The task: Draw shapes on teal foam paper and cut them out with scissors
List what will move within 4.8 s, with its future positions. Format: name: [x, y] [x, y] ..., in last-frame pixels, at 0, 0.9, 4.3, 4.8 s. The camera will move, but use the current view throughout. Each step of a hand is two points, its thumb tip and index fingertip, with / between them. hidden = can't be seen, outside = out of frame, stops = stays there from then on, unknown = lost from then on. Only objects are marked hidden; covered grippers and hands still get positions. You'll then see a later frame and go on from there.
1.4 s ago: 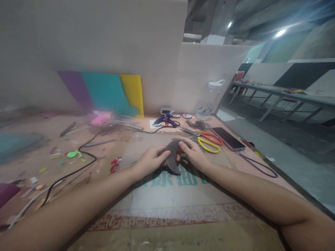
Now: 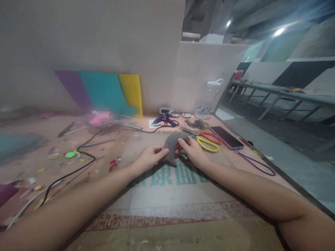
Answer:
gray crescent-shaped foam piece: [171, 146] [137, 135] stops
teal foam sheet: [102, 93] [102, 93] [102, 93] [139, 186]
translucent purple pen: [99, 143] [99, 143] hidden [214, 137]
left hand: [170, 150]/[164, 159] [156, 146]/[156, 154] unknown
right hand: [177, 139]/[177, 148] [177, 141]/[177, 137] [184, 156]/[177, 147] [174, 145]/[162, 144]

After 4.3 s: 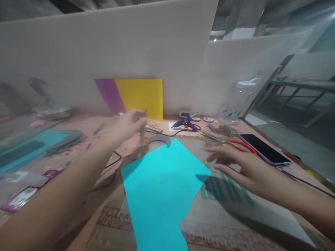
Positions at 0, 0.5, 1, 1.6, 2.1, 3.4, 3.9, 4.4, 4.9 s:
teal foam sheet: [161, 188] [161, 193] [163, 196] [188, 166] [197, 178] stops
translucent purple pen: hidden [253, 150] [276, 143] hidden [328, 124] [319, 129] [301, 130] [298, 132] [302, 131]
right hand: [212, 167]/[202, 156] [206, 156]/[193, 154] unknown

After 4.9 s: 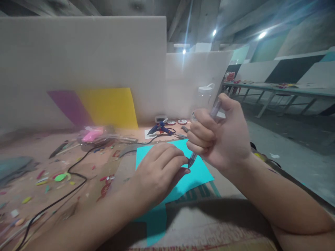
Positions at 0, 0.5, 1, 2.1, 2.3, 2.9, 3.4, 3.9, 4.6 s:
translucent purple pen: [205, 132] [207, 114] [189, 116] [196, 136] stops
left hand: [188, 169]/[186, 166] [169, 156]/[165, 156] [168, 156]/[164, 157] [181, 167]/[181, 163] [182, 167]/[181, 165] stops
right hand: [226, 83]/[221, 127] [197, 103]/[200, 120] [194, 100]/[194, 123] [207, 103]/[213, 130] [209, 102]/[214, 131] [211, 99]/[214, 132] [212, 96]/[213, 131] [209, 103]/[213, 131] [210, 101]/[213, 131]

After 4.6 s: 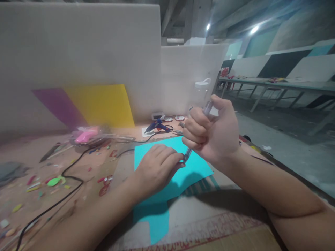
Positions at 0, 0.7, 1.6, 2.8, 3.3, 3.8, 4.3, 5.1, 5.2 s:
right hand: [211, 92]/[214, 125] [211, 93]/[214, 125] [218, 82]/[215, 125] [220, 82]/[216, 126] [215, 87]/[215, 126] [215, 86]/[216, 126] [217, 86]/[217, 125] [211, 94]/[215, 127] [211, 94]/[215, 127]

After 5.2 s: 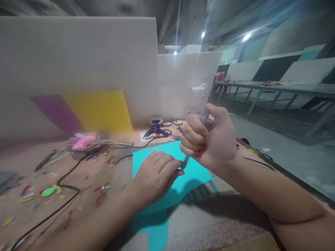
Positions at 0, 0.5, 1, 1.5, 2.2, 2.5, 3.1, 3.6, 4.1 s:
teal foam sheet: [174, 187] [174, 187] [174, 187] [174, 187] [174, 187] [174, 187] [174, 187] [174, 187] [167, 181]
left hand: [183, 172]/[180, 169] [183, 172]/[181, 169] [183, 172]/[180, 169] [183, 171]/[180, 169] [183, 172]/[179, 169] [184, 172]/[179, 170] [184, 172]/[178, 169] [185, 172]/[179, 170] [162, 151]/[160, 151]
right hand: [205, 102]/[211, 133] [205, 97]/[210, 131] [204, 103]/[210, 132] [206, 98]/[211, 131] [209, 94]/[212, 132] [209, 93]/[211, 134] [208, 93]/[210, 133] [208, 94]/[211, 132] [188, 110]/[193, 139]

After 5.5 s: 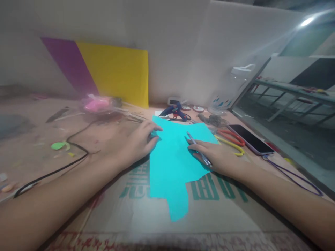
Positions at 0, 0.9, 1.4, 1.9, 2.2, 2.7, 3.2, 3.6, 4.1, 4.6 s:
teal foam sheet: [175, 155] [176, 137] [177, 137] [179, 141] stops
translucent purple pen: [199, 149] [201, 158] [228, 165] [219, 163] [220, 165] [220, 166] [219, 161] [213, 172] [218, 147] [196, 149]
left hand: [158, 136]/[161, 132] [168, 166]/[165, 147] [166, 160]/[162, 147] [166, 170]/[171, 169] [164, 169]/[172, 176] [166, 171]/[173, 176] [167, 172]/[173, 175] [178, 178]/[175, 178] [174, 176]/[177, 171] [176, 173]/[167, 174]
right hand: [195, 155]/[188, 151] [193, 165]/[185, 149] [197, 156]/[193, 158] [183, 168]/[196, 170] [184, 169]/[197, 174] [184, 170]/[197, 174] [183, 166]/[196, 170] [178, 184]/[180, 180] [206, 137]/[199, 153] [212, 127]/[202, 149]

